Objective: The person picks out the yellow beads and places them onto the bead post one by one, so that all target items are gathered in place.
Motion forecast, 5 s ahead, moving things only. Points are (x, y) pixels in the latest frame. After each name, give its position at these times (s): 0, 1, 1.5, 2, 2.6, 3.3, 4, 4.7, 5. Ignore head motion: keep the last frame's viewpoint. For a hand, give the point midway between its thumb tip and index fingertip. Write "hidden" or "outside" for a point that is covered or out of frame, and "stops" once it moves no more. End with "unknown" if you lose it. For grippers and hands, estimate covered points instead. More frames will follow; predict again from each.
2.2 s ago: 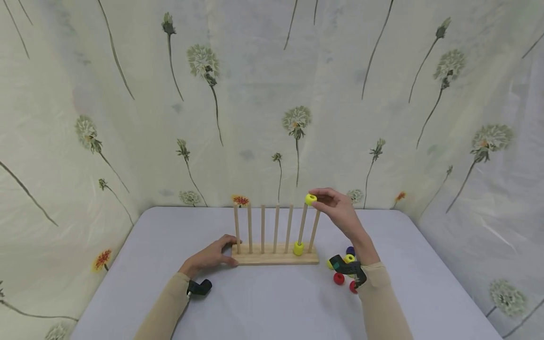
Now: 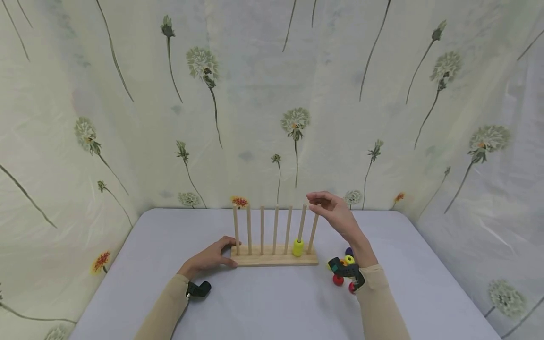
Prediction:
right hand: (318, 201) (338, 210) (351, 229) (368, 246) (371, 258) (368, 266) (366, 266) (369, 266) (371, 262)

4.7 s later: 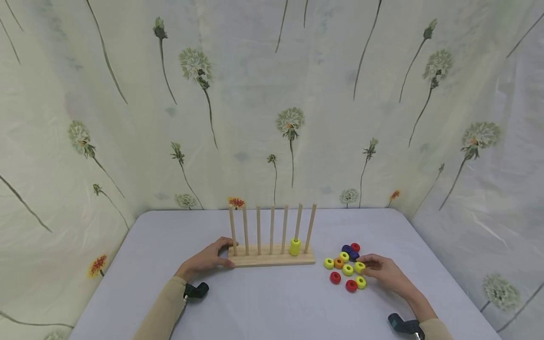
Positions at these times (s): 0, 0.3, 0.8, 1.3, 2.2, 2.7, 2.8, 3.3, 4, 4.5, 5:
yellow bead: (360, 267) (362, 263) (359, 261) (351, 260) (331, 260) (325, 250) (324, 248) (323, 234) (319, 220) (317, 208) (312, 200)
right hand: (365, 263) (367, 259) (364, 256) (357, 255) (339, 256) (332, 246) (332, 244) (331, 232) (329, 217) (326, 205) (322, 198)

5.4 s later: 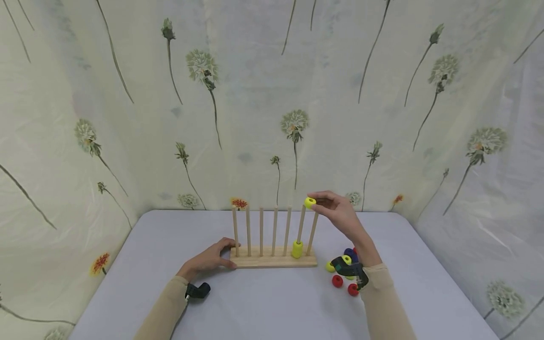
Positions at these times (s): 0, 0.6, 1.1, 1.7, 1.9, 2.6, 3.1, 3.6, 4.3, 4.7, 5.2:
yellow bead: (309, 202) (307, 203) (305, 205) (305, 205) (298, 241) stops
right hand: (320, 201) (317, 201) (315, 203) (315, 203) (315, 203) (316, 204) (318, 203) (322, 200) (332, 212) (338, 225) (347, 239)

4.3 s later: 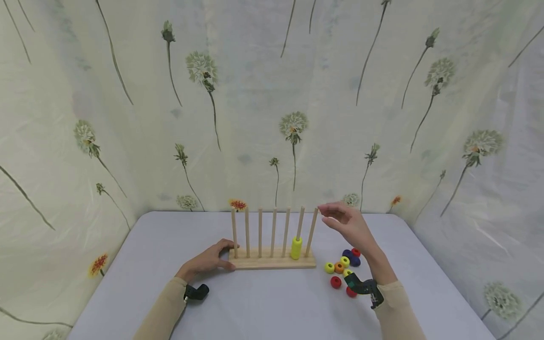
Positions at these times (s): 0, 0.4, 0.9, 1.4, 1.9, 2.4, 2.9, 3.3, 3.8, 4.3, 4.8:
right hand: (330, 213) (336, 226) (345, 240) (357, 252) (366, 263) (367, 271) (366, 279) (365, 281) (366, 281) (367, 279) (367, 275)

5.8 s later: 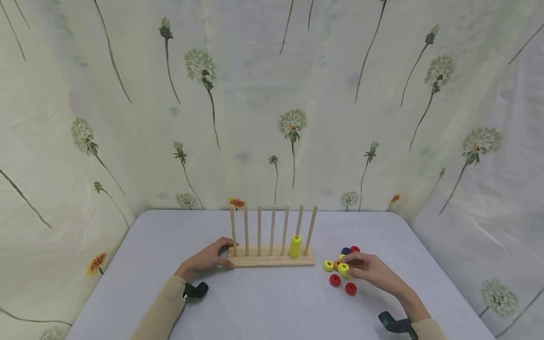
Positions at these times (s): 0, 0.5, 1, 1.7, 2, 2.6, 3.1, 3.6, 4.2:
yellow bead: (343, 268) (335, 262) (328, 251) (322, 237) (320, 227) (319, 207) (312, 202) (306, 202) (303, 202)
right hand: (350, 263) (342, 258) (335, 248) (330, 234) (329, 225) (329, 205) (322, 200) (316, 200) (314, 200)

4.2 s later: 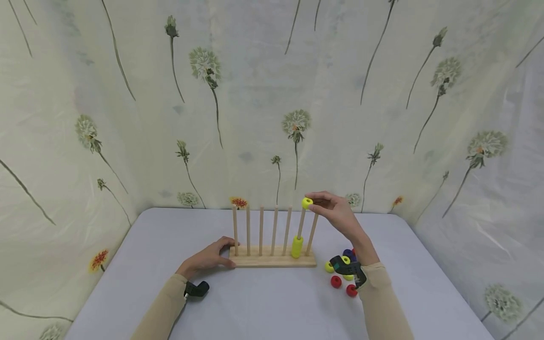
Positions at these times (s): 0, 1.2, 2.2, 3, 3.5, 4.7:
yellow bead: (307, 203) (304, 207) (299, 237) stops
right hand: (317, 201) (315, 204) (315, 206) (323, 203) (333, 208) (354, 249)

